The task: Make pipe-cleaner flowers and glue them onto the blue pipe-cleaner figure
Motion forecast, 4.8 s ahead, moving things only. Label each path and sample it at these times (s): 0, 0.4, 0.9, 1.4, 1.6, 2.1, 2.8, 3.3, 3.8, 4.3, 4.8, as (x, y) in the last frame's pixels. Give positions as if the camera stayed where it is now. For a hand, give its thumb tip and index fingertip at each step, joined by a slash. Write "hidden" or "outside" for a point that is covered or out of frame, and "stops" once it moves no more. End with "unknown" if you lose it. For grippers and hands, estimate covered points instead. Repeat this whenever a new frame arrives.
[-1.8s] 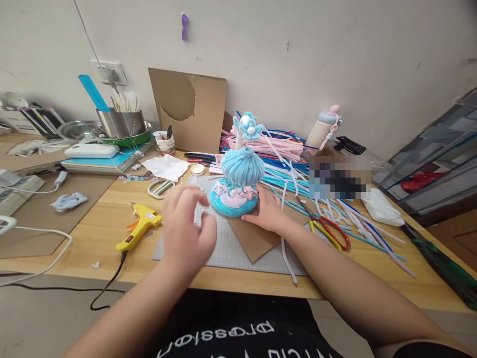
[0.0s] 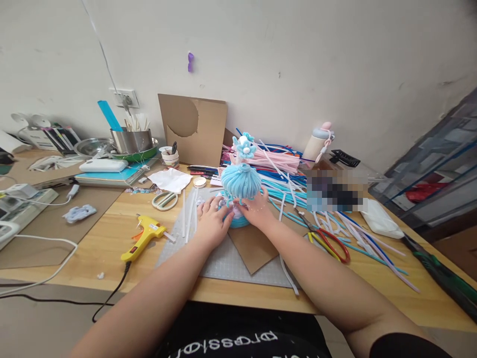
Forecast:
left hand: (232, 213)/(233, 207) (232, 214)/(233, 208) (233, 215)/(234, 206) (221, 210)/(225, 205) (225, 212)/(229, 206) (217, 210)/(220, 201) (211, 219)/(215, 200) (213, 221)/(216, 203) (211, 221)/(215, 204) (227, 208)/(229, 201) (233, 202)/(233, 203)
right hand: (239, 203)/(236, 203) (241, 205)/(240, 205) (240, 206)/(240, 206) (247, 207)/(238, 209) (247, 207)/(239, 209) (250, 203)/(244, 201) (267, 214)/(260, 199) (268, 214)/(262, 198) (268, 215)/(262, 202) (254, 213)/(246, 206) (251, 212)/(244, 204)

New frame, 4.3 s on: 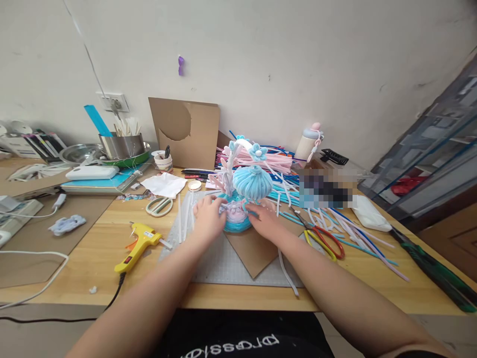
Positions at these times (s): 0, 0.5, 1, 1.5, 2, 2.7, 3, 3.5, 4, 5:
left hand: (224, 211)/(226, 204) (230, 204)/(230, 206) (234, 199)/(235, 195) (231, 204)/(229, 204) (233, 208)/(231, 206) (229, 204)/(228, 204) (223, 206)/(230, 206) (224, 218)/(234, 213) (225, 222)/(233, 212) (226, 226)/(233, 212)
right hand: (251, 214)/(243, 208) (248, 214)/(241, 206) (247, 216)/(238, 209) (246, 218)/(237, 211) (246, 217)/(237, 212) (246, 216)/(237, 212) (247, 218)/(237, 211) (247, 218)/(237, 211) (251, 212)/(244, 208) (249, 249)/(242, 231)

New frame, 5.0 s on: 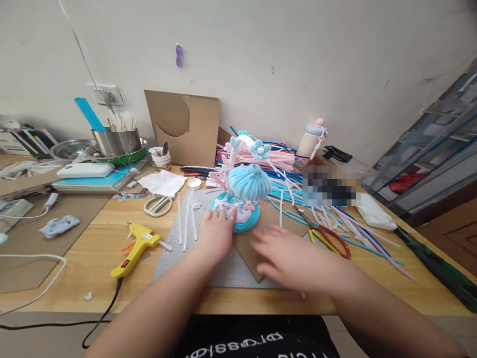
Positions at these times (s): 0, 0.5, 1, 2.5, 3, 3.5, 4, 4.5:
yellow hot glue gun: (139, 246) (139, 246) (139, 246) (139, 246) (139, 246) (140, 242) (189, 275) (209, 298)
small white pipe-cleaner flower: hidden hidden hidden hidden hidden (244, 245) (257, 239) (260, 246)
left hand: (228, 227)/(234, 211) (227, 227)/(234, 211) (227, 227)/(234, 213) (226, 225)/(234, 212) (200, 234)/(204, 221) (141, 252)/(131, 242) (186, 312)/(207, 284) (218, 312)/(230, 308)

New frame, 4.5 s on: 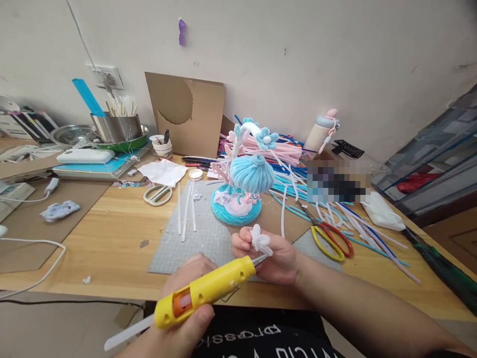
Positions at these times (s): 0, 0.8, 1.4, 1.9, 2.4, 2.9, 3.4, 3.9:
left hand: (212, 308)/(226, 302) (211, 296)/(222, 302) (209, 294)/(219, 302) (209, 291)/(216, 301) (213, 292)/(216, 303) (221, 300)/(218, 305) (217, 300)/(217, 303) (217, 306)/(220, 303)

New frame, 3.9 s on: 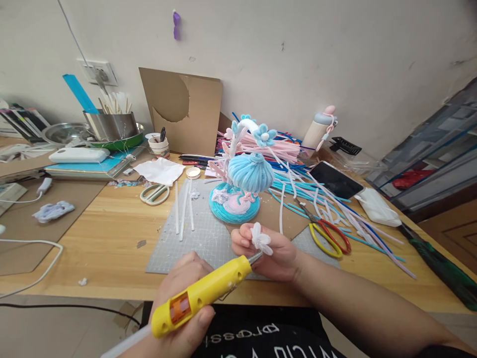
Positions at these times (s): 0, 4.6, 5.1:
yellow hot glue gun: (201, 294) (115, 227) (115, 227)
left hand: (215, 308)/(219, 304) (226, 207)/(234, 202) (229, 206)/(235, 202)
right hand: (253, 233)/(253, 245) (235, 190)/(234, 185) (242, 204)/(236, 197)

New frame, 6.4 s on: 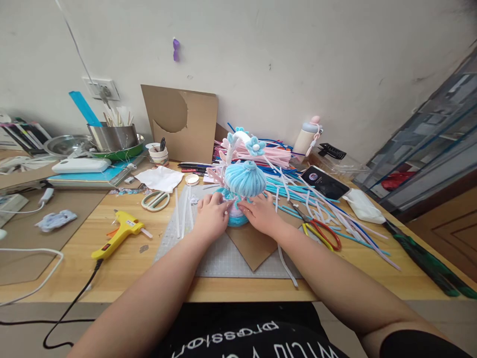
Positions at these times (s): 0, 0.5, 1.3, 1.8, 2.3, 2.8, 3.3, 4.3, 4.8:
left hand: (228, 209)/(233, 205) (225, 208)/(231, 203) (213, 194)/(217, 204) (212, 193)/(217, 203) (214, 192)/(214, 199) (211, 193)/(209, 192) unknown
right hand: (241, 207)/(236, 204) (244, 203)/(239, 204) (248, 210)/(236, 201) (242, 210)/(237, 207) (244, 201)/(240, 193) (243, 205)/(248, 214) (258, 203)/(257, 198) (241, 203)/(232, 200) (240, 206)/(231, 203)

